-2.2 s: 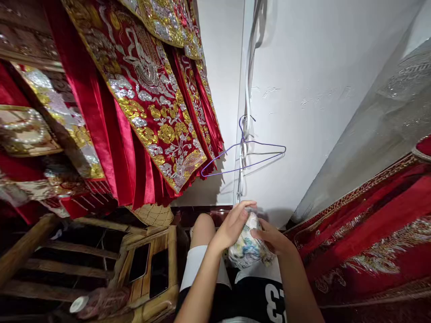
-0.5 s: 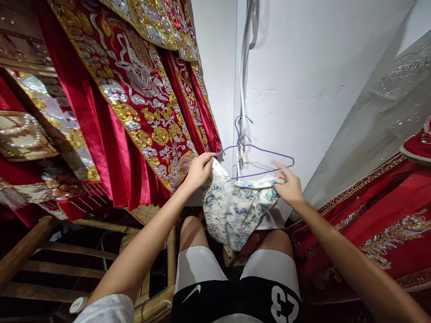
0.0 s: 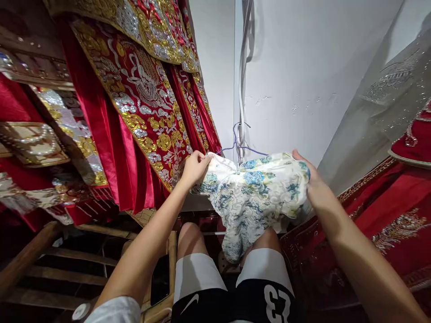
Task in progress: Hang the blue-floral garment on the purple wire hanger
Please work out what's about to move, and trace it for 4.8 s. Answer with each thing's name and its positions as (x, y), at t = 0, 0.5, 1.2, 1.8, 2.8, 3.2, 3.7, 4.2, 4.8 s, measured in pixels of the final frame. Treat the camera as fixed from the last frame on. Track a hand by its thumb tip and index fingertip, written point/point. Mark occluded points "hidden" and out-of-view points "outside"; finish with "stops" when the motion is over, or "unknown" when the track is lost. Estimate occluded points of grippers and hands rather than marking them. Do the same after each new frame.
blue-floral white garment: (248, 197) (241, 205) (195, 243) (179, 261) (242, 193) (234, 200) (238, 199) (238, 200) (236, 198)
purple wire hanger: (241, 151) (238, 152) (179, 172) (192, 214) (260, 154) (247, 163) stops
left hand: (211, 156)/(206, 161) (212, 158)/(211, 165) (202, 159)/(209, 162) (217, 177)/(216, 178) (226, 206)/(226, 199) (234, 226)/(227, 213) (242, 237)/(236, 221) (245, 240)/(238, 220) (236, 233)/(222, 221)
right hand: (283, 162)/(275, 171) (295, 174)/(280, 172) (240, 229)/(225, 205) (251, 206)/(252, 203) (275, 175)/(277, 159) (263, 190)/(261, 169) (251, 222)/(258, 237) (253, 225)/(255, 229) (250, 227)/(254, 244)

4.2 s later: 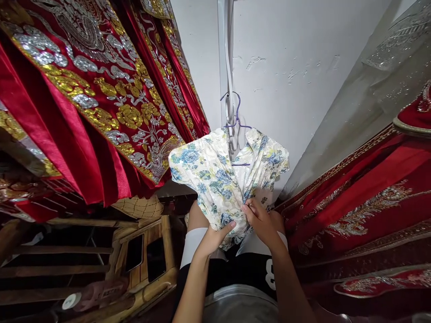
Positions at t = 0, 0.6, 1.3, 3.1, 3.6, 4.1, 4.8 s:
blue-floral white garment: (228, 183) (225, 180) (231, 176) (238, 228) (231, 209) (231, 199) (235, 180)
purple wire hanger: (238, 139) (238, 139) (238, 139) (238, 139) (238, 139) (238, 139) (247, 133)
left hand: (235, 222)/(228, 203) (226, 215)/(211, 205) (236, 204)/(239, 203) (230, 196)/(232, 186) (214, 224)/(206, 224) unknown
right hand: (243, 207)/(245, 210) (239, 209)/(244, 224) (237, 142)/(238, 153) unknown

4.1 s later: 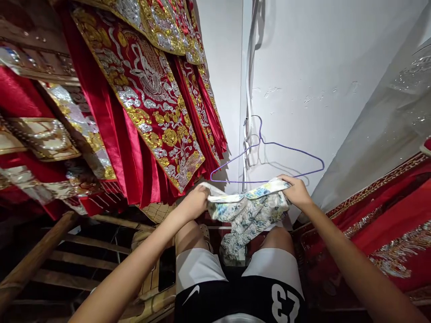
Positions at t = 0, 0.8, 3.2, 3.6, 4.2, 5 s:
blue-floral white garment: (246, 214) (251, 194) (241, 202) (232, 199) (246, 192) (243, 198)
purple wire hanger: (264, 160) (263, 151) (251, 157) (247, 152) stops
right hand: (283, 187)/(273, 183) (299, 169)/(306, 151) (254, 222)/(258, 228) (243, 224)/(247, 233) (244, 202)/(245, 211) (245, 168)/(247, 177)

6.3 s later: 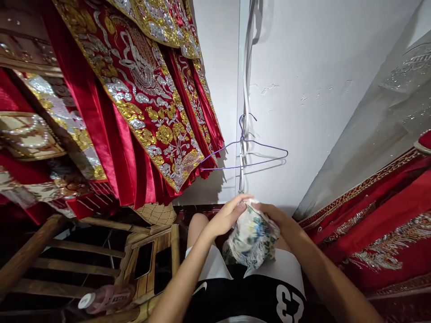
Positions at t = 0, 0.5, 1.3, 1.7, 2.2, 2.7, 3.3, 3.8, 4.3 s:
blue-floral white garment: (253, 237) (238, 218) (247, 206) (242, 210) (256, 198) (247, 198) (239, 232) (182, 248) (243, 185)
purple wire hanger: (242, 153) (242, 153) (257, 156) (255, 158) (245, 148) (240, 148) (196, 162) (192, 199) (263, 139)
left hand: (246, 207)/(250, 208) (214, 220)/(213, 218) (201, 163)/(207, 159) (224, 153)/(226, 159) (213, 146)/(213, 147) (209, 155)/(207, 153) (204, 142)/(209, 154) (234, 165)/(230, 166) (221, 194)/(223, 190)
right hand: (249, 215)/(245, 220) (255, 175)/(255, 165) (277, 175)/(286, 184) (272, 186)/(269, 178) (287, 160)/(283, 169) (300, 163)/(271, 168) (278, 251)/(243, 226) (247, 195)/(243, 176) (285, 165)/(297, 155)

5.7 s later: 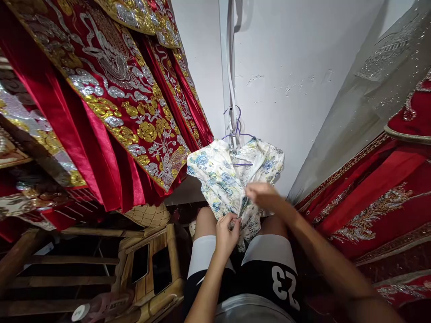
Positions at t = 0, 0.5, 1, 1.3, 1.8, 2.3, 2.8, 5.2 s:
blue-floral white garment: (233, 184) (229, 187) (227, 184) (241, 189) (272, 221) (255, 221) (232, 200) (248, 230)
left hand: (239, 219)/(240, 223) (231, 175)/(233, 166) (177, 151)/(181, 152) (208, 190)/(209, 192) (270, 216)/(275, 216) (246, 207)/(241, 218) (203, 192)/(201, 197) unknown
right hand: (246, 191)/(253, 198) (244, 151)/(245, 159) (238, 185)/(241, 193) (246, 211)/(251, 222) unknown

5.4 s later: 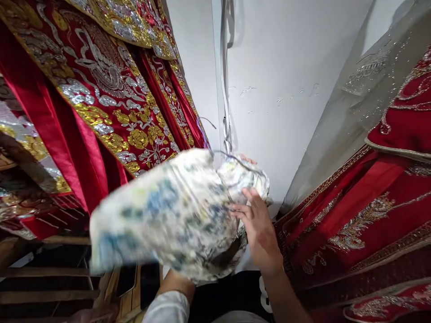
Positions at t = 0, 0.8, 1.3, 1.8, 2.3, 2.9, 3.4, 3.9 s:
blue-floral white garment: (185, 215) (219, 196) (219, 196) (235, 189) (230, 192) (221, 194) (239, 208) (232, 237)
right hand: (256, 229)/(251, 192) (232, 218)/(235, 227) (232, 220)/(235, 229) (225, 197)/(231, 208) (234, 158)/(234, 164) (235, 198)/(240, 205) (246, 228)/(251, 237) (227, 215)/(227, 215)

